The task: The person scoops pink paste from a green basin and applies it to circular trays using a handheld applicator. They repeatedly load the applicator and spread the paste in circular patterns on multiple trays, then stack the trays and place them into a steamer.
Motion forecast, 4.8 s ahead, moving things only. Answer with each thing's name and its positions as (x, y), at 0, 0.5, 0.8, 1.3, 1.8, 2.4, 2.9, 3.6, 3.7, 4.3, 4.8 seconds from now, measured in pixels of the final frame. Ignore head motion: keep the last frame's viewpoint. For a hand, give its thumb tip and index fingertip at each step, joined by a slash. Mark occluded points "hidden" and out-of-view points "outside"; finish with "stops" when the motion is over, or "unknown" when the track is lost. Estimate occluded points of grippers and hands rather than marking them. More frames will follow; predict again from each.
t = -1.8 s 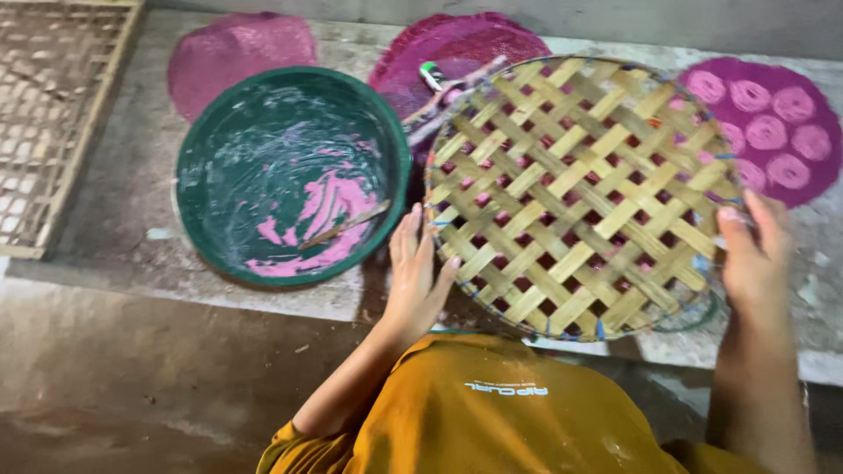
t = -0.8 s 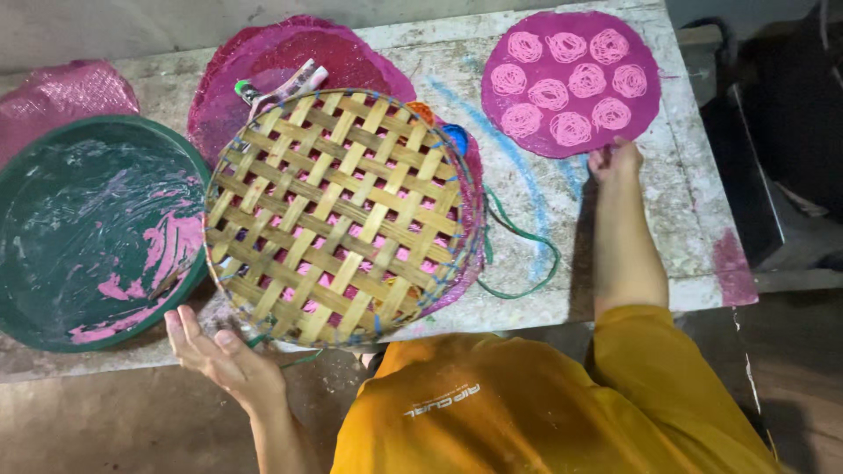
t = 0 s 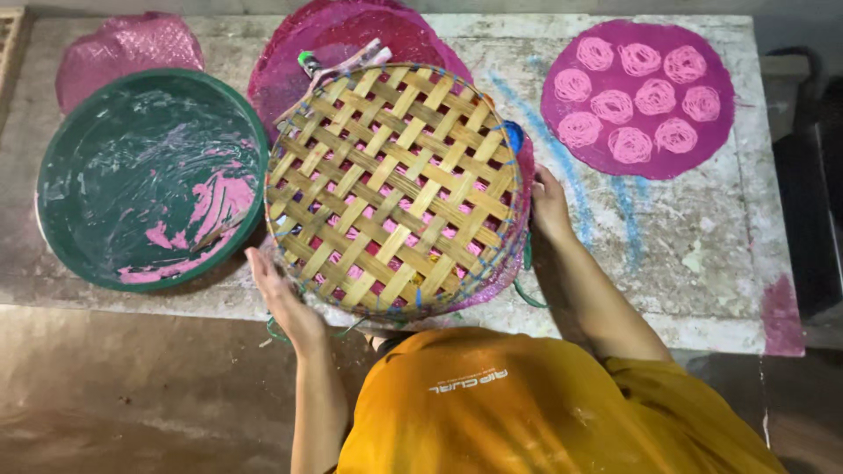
round woven bamboo tray: (393, 191) (404, 189) (403, 187) (399, 188) (396, 188) (374, 188) stops
magenta mesh mat with pink noodle coils: (637, 99) (637, 99) (637, 99) (639, 96) (641, 94) (655, 141) (693, 266) (719, 281) (734, 275) (479, 133) (452, 157)
left hand: (277, 272)/(262, 246) (275, 256)/(309, 232) (283, 262)/(313, 237) (276, 258)/(299, 236) (277, 256)/(298, 236) (258, 279)/(262, 255) (659, 192)/(676, 166) (665, 194)/(670, 187) (680, 187)/(686, 178) (315, 127)/(299, 113) (289, 202)/(290, 193)
right hand: (530, 183)/(523, 163) (536, 192)/(527, 177) (576, 182)/(573, 181) (663, 146)/(653, 147) (684, 135)/(675, 138) (681, 193)/(684, 192) (725, 332)/(745, 316) (772, 340)/(791, 330) (793, 329)/(813, 323) (619, 77)/(620, 54) (555, 107)/(564, 88)

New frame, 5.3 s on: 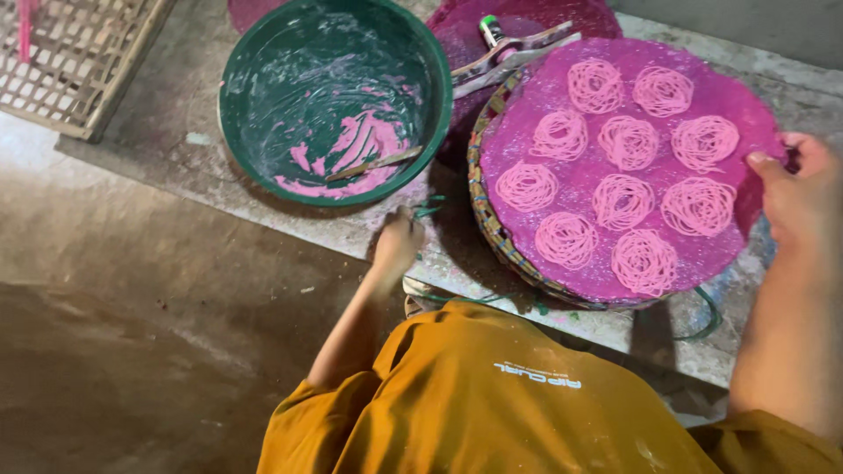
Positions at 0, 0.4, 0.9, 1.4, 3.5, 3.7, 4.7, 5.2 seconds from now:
magenta mesh mat with pink noodle coils: (628, 169) (613, 171) (591, 168) (591, 168) outside outside outside outside
stack of woven trays with green rope handles: (593, 257) (593, 257) (566, 235) (568, 221) outside outside outside outside
left hand: (419, 225)/(415, 216) (421, 135)/(427, 112) (413, 124)/(418, 111) (427, 115)/(435, 103) unknown
right hand: (748, 155)/(768, 138) (729, 163)/(756, 141) (676, 247)/(686, 223) outside outside outside outside outside

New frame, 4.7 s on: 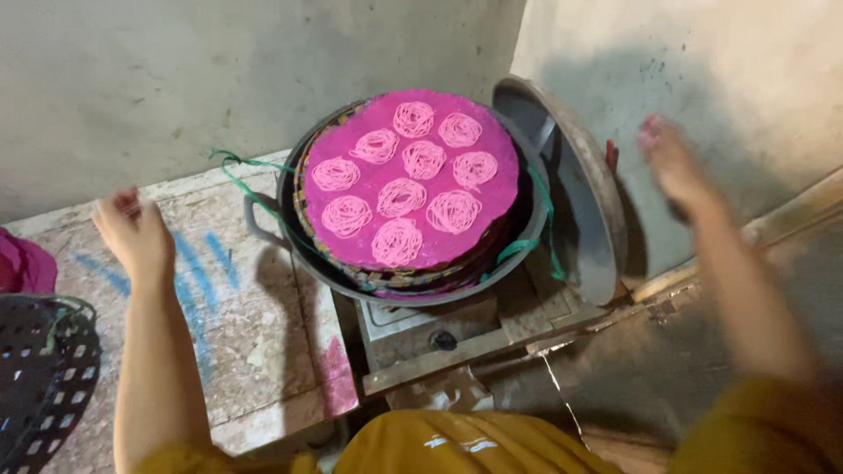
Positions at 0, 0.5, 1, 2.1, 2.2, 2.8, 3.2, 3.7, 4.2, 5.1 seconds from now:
large metal steamer lid: (573, 184) (579, 179) (519, 112) (441, 179) (444, 177) (367, 195) hidden hidden hidden hidden
black woven tray with green string: (33, 375) (33, 375) (33, 375) (33, 375) (33, 375) (33, 375) (33, 375) outside (30, 372) outside
left hand: (149, 202)/(132, 190) (118, 351)/(103, 346) (364, 261)/(339, 226) (386, 263)/(369, 228) (387, 260)/(372, 225) (248, 432)/(214, 407) outside (20, 473)/outside outside outside
right hand: (641, 131)/(639, 115) (628, 113)/(619, 121) (537, 21)/(545, 25) (431, 78)/(451, 83) (439, 76)/(457, 80) (376, 271)/(380, 265) (187, 384)/(183, 378) (150, 345)/(156, 341) (206, 357)/(208, 346) (29, 247)/(11, 237)

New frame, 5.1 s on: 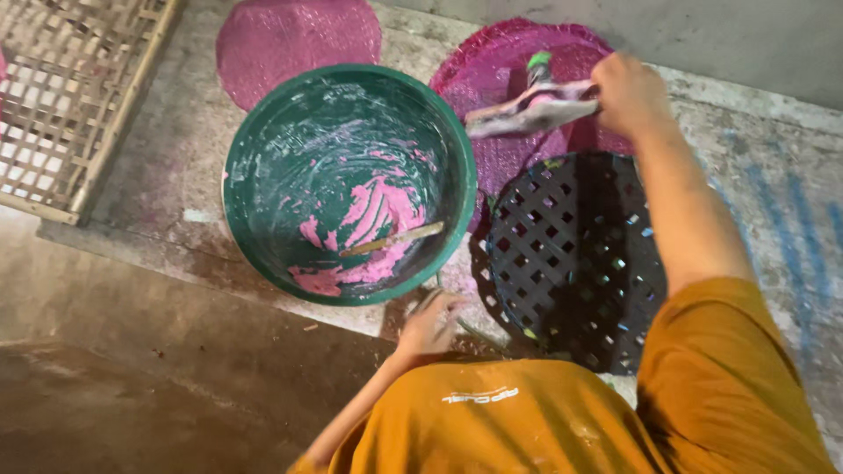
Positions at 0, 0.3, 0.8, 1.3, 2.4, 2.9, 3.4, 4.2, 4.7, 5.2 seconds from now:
wooden noodle press: (540, 108) (732, 120) outside outside (610, 280) (606, 271) (609, 263) (590, 249) (593, 414) (312, 319)
purple mesh mat: (507, 138) (507, 138) (493, 116) (632, 280) (613, 236) stops
left hand: (453, 310)/(461, 297) (558, 160)/(545, 138) (590, 106)/(590, 97) (530, 294)/(548, 276) (502, 190)/(529, 215) (507, 185)/(525, 210) (510, 185)/(539, 201) (553, 259)/(554, 219) (575, 403)/(594, 373) (329, 322)/(343, 312)
right hand: (605, 104)/(602, 85) (669, 197)/(685, 178) (732, 379)/(758, 379) (731, 363)/(757, 356) (646, 303)/(649, 346) (643, 297)/(643, 325) (647, 287)/(652, 312) (639, 265)/(631, 310) (667, 401)/(649, 330) (541, 297)/(535, 275)

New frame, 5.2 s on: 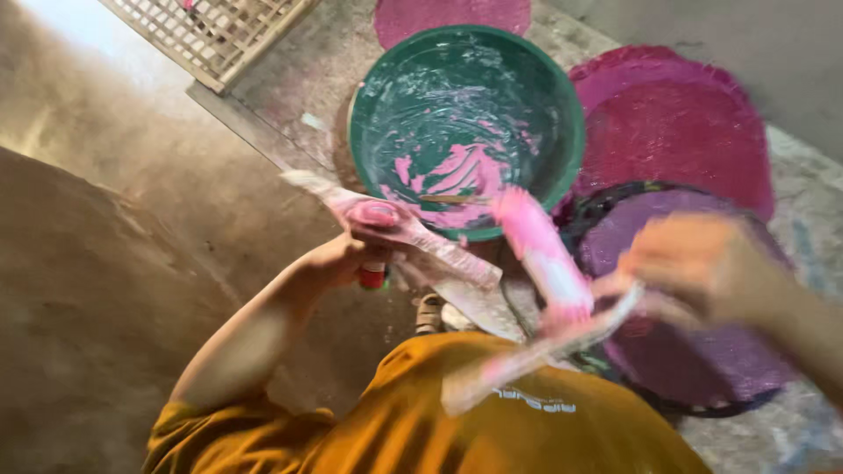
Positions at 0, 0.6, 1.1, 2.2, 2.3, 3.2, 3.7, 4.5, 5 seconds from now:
wooden noodle press: (408, 237) (386, 138) (389, 157) (400, 156) (402, 158) (397, 124) (390, 134) (407, 105) (454, 147)
paste-covered mixing fork: (454, 199) (459, 210) (477, 249) (484, 236) (481, 242) (485, 203) (492, 221) (494, 110) (438, 137)
left hand: (402, 260)/(414, 258) (396, 159)/(388, 142) (405, 173)/(394, 155) (413, 166)/(404, 150) (414, 168)/(406, 152) (403, 135)/(395, 112) (403, 145)/(394, 123) (419, 117)/(408, 92) (449, 165)/(454, 135)
right hand: (629, 299)/(627, 279) (506, 211)/(501, 195) (506, 281)/(503, 269) (518, 258)/(513, 253) (509, 267)/(502, 258) (510, 216)/(507, 210) (508, 226)/(500, 222) (540, 150)/(529, 131) (469, 153)/(456, 135)

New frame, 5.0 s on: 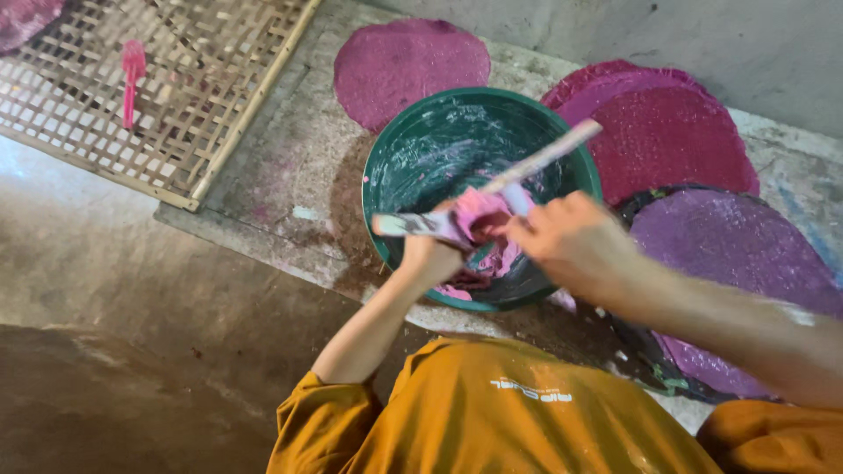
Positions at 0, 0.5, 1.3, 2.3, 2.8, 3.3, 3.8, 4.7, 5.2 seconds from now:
black woven tray with green string: (724, 296) (724, 296) (724, 296) (724, 296) (724, 296) (724, 296) (724, 296) (724, 296) (675, 287)
wooden noodle press: (477, 211) (469, 200) (440, 156) (458, 204) (437, 173) (430, 147) (446, 178) (753, 326) (802, 320)
paste-covered mixing fork: (498, 226) (482, 210) (513, 188) (485, 208) (464, 150) (479, 190) (516, 251) stops
left hand: (478, 230)/(474, 199) (470, 218)/(468, 181) (443, 182)/(435, 145) (466, 225)/(469, 195) (438, 187)/(424, 148) (436, 177)/(417, 138) (458, 228)/(455, 213) (733, 350)/(752, 324) (587, 248)/(584, 212)
right hand: (533, 234)/(512, 219) (505, 224)/(492, 211) (536, 220)/(526, 191) (536, 222)/(528, 213) (518, 205)/(503, 177) (508, 216)/(498, 190) (527, 236)/(524, 212) (831, 382)/outside (789, 432)/(756, 376)

